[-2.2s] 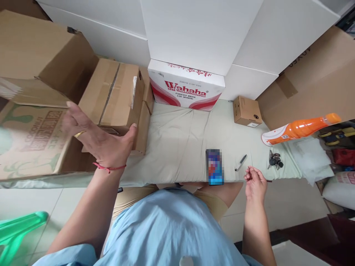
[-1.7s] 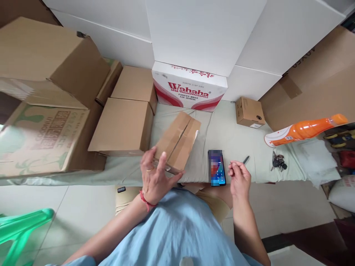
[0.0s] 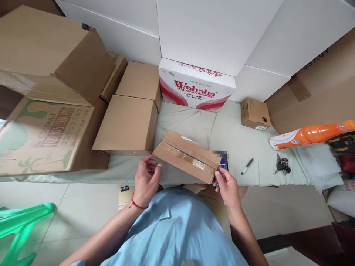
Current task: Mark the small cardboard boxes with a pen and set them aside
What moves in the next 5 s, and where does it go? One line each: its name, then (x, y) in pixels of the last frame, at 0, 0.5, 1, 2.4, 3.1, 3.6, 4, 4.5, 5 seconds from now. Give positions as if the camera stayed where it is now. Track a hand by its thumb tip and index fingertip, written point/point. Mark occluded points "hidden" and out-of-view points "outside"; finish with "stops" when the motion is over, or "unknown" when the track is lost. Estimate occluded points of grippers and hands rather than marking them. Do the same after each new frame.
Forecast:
narrow taped cardboard box: (187, 156) (192, 159) (196, 152) (187, 165) (186, 167) (173, 168) (182, 159) (198, 167) (197, 164)
left hand: (162, 164)/(158, 156) (166, 184)/(173, 168) (155, 171)/(160, 160) (153, 169)/(148, 160) (153, 154)/(156, 150) (155, 150)/(161, 149) (175, 157)/(182, 152) (184, 180)/(182, 167) (201, 176)/(207, 174)
right hand: (216, 170)/(214, 167) (219, 171)/(217, 169) (223, 171)/(227, 162) (223, 191)/(220, 170) (228, 190)/(228, 175) (202, 202)/(199, 190) (197, 201)/(190, 192) (246, 169)/(248, 168) (241, 163)/(242, 159)

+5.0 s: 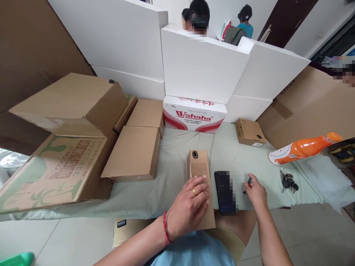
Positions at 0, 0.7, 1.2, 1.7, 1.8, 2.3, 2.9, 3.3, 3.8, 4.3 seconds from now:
pen: (248, 183) (225, 163) (205, 154) (203, 154) (203, 155) (203, 155) (204, 156) (204, 156) (206, 156) (207, 158)
left hand: (205, 199)/(211, 196) (205, 193)/(203, 171) stops
right hand: (246, 183)/(246, 178) (227, 158)/(222, 158) (198, 151)/(197, 153) (197, 151)/(196, 154) (197, 151)/(196, 154) (195, 153)/(194, 156) (196, 151)/(195, 155) (196, 151)/(195, 154) (200, 153)/(199, 156) (200, 154)/(201, 158)

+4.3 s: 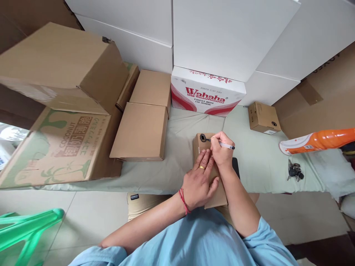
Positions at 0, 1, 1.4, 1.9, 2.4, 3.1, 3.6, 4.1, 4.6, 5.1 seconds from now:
narrow taped cardboard box: (209, 171) (209, 170) (208, 169) (209, 168) (209, 167) (211, 168) (205, 198) (203, 168) (190, 170) (206, 162)
pen: (222, 144) (222, 148) (252, 159) (265, 181) (258, 164) stops
black smartphone: (235, 167) (235, 167) (235, 167) (235, 167) (236, 174) (238, 176) (216, 161) (242, 166) (219, 172) (220, 173)
left hand: (217, 178)/(215, 154) (217, 178)/(215, 154) (215, 177)/(214, 156) (214, 176)/(218, 156) (215, 175)/(218, 156) (216, 175)/(218, 156) (217, 181)/(216, 166) (205, 175)/(206, 156) (187, 183)/(175, 162) (210, 177)/(195, 158)
right hand: (213, 139)/(213, 143) (210, 141)/(210, 146) (245, 148)/(241, 146) (257, 178)/(257, 169) (222, 181)/(236, 173) (230, 183)/(240, 175) (205, 176)/(225, 157) (233, 172)/(248, 165) (218, 181)/(226, 169) (240, 205)/(226, 172)

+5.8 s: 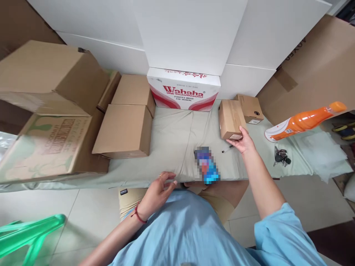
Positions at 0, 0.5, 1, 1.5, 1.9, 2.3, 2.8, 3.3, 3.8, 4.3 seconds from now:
narrow taped cardboard box: (231, 120) (230, 110) stops
wide plain cardboard box: (124, 131) (124, 131) (124, 131) (124, 129) (133, 141) (137, 140) (139, 149) (160, 168) (200, 165) (199, 164)
pen: (227, 149) (227, 149) (232, 159) (234, 160) (238, 159) stops
black smartphone: (207, 166) (207, 166) (207, 166) (207, 166) (207, 166) (206, 165) (213, 153) (207, 126) stops
left hand: (177, 181)/(177, 178) (164, 180)/(164, 182) (131, 155)/(98, 146) (145, 142)/(129, 129) (143, 162)/(136, 148) (145, 156)/(122, 133) (142, 170)/(126, 147) (149, 195)/(146, 164) (167, 158)/(173, 146) (172, 162)/(174, 148)
right hand: (238, 126)/(237, 129) (236, 136)/(238, 130) (238, 159)/(234, 157) (234, 163)/(231, 160) (238, 159)/(240, 153) (199, 180)/(210, 162) (211, 163)/(221, 148) (205, 142)/(204, 136) (223, 165)/(219, 158) (225, 159)/(220, 155)

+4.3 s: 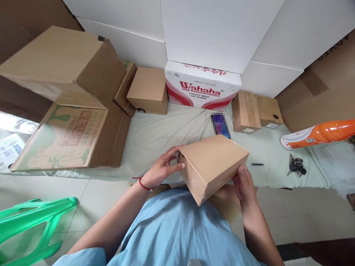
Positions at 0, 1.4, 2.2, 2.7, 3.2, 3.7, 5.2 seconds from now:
wide plain cardboard box: (212, 168) (200, 164) (206, 152) (205, 155) (202, 148) (208, 148) (199, 173)
left hand: (187, 164)/(188, 148) (176, 155)/(180, 146) (170, 153)/(175, 154) (174, 158)/(175, 179) (176, 155)/(173, 154) (184, 168)/(186, 157) (157, 155)/(173, 156)
right hand: (241, 165)/(233, 160) (225, 184)/(232, 169) (226, 183)/(228, 172) (232, 176)/(229, 173) (231, 171)/(230, 166) (231, 172)/(229, 167) (236, 171)/(232, 161)

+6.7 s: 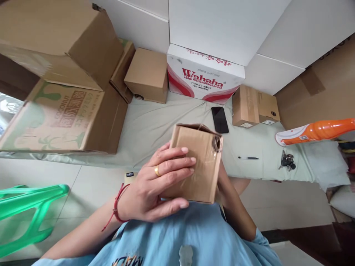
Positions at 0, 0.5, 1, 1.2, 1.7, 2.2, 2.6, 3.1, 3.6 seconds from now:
wide plain cardboard box: (194, 164) (197, 149) (197, 150) stops
pen: (248, 157) (243, 161) (255, 144) (256, 141) (260, 136) (247, 135) (240, 133) (235, 132) (236, 134)
left hand: (188, 198)/(196, 170) (205, 175)/(200, 166) (208, 180)/(214, 158) (212, 178)/(210, 166) (214, 180)/(220, 155) (216, 180)/(221, 154) (215, 180)/(220, 154) stops
right hand: (203, 155)/(199, 154) (247, 160)/(243, 152) (250, 161)/(249, 153) (254, 154)/(261, 145) (259, 141)/(260, 145) (245, 132)/(242, 132) (224, 127)/(222, 132) (218, 127)/(215, 130) (218, 130)/(215, 134)

